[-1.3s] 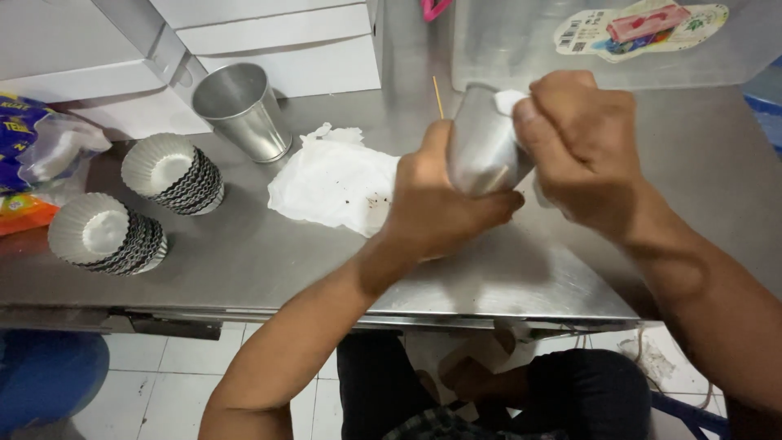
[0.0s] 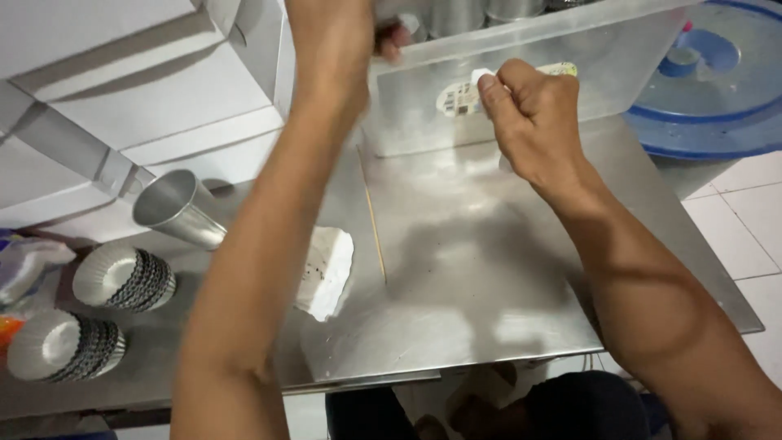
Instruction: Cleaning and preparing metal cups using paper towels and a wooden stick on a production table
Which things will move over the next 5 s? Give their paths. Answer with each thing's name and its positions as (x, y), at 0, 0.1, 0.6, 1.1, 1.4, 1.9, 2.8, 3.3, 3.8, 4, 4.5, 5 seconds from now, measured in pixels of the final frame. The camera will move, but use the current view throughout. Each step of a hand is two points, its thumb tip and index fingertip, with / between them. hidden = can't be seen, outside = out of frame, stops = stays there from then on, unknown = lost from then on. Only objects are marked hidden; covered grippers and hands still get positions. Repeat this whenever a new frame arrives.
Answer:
tall seamed metal cup: (389, 12) (457, 24) (454, 90) (452, 90) (448, 77) (241, 122) (304, 166) (303, 171) (322, 176) (321, 178) (335, 182) (332, 181)
crumpled white paper towel: (483, 78) (502, 162) hidden hidden hidden (504, 182) stops
thin wooden stick: (373, 220) (373, 220) (373, 220) (373, 220) (373, 220) (373, 220) hidden hidden (468, 191) (475, 211) (491, 215) (477, 213)
left hand: outside outside/(417, 15) (355, 98)/(474, 132) (366, 109)/(483, 154) (359, 97)/(471, 130) (171, 143)/(278, 118) (254, 175)/(322, 177) (258, 184)/(326, 177) (288, 180)/(337, 188) (285, 182)/(335, 190) (307, 190)/(349, 196) (302, 189)/(342, 198)
right hand: (485, 78)/(502, 115) (488, 80)/(497, 111) (515, 104)/(487, 134) (519, 93)/(479, 121) (512, 92)/(490, 133) (394, 191)/(401, 185) (392, 214)/(388, 214) (435, 118)/(441, 123) (445, 174)/(437, 161) (421, 188)/(414, 177) (427, 167)/(416, 163) (399, 171)/(376, 173)

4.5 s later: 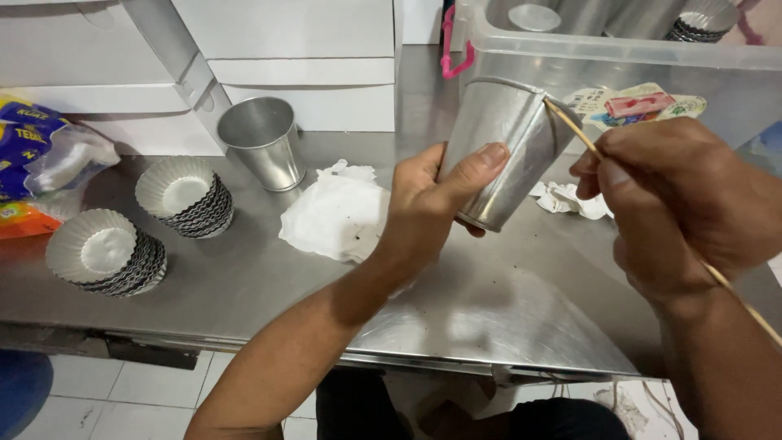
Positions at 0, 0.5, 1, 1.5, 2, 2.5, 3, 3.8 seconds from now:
tall seamed metal cup: (507, 153) (506, 151) (495, 141) (487, 137) (498, 144) (488, 135) (491, 144) (448, 97)
thin wooden stick: (666, 226) (675, 221) (636, 326) (627, 343) (615, 294) (675, 232) (677, 285) (532, 259)
left hand: (495, 153)/(496, 173) (491, 150)/(491, 172) (476, 140)/(482, 164) (465, 130)/(473, 162) (478, 134)/(484, 164) (459, 131)/(454, 137) (431, 114)/(477, 147) (424, 89)/(425, 112)
right hand: (632, 161)/(625, 154) (627, 156)/(605, 151) (544, 219)/(534, 221) (522, 238)/(511, 230) (527, 231)/(520, 235) (592, 174)/(589, 169) (548, 219)/(553, 212) (497, 218)/(495, 209)

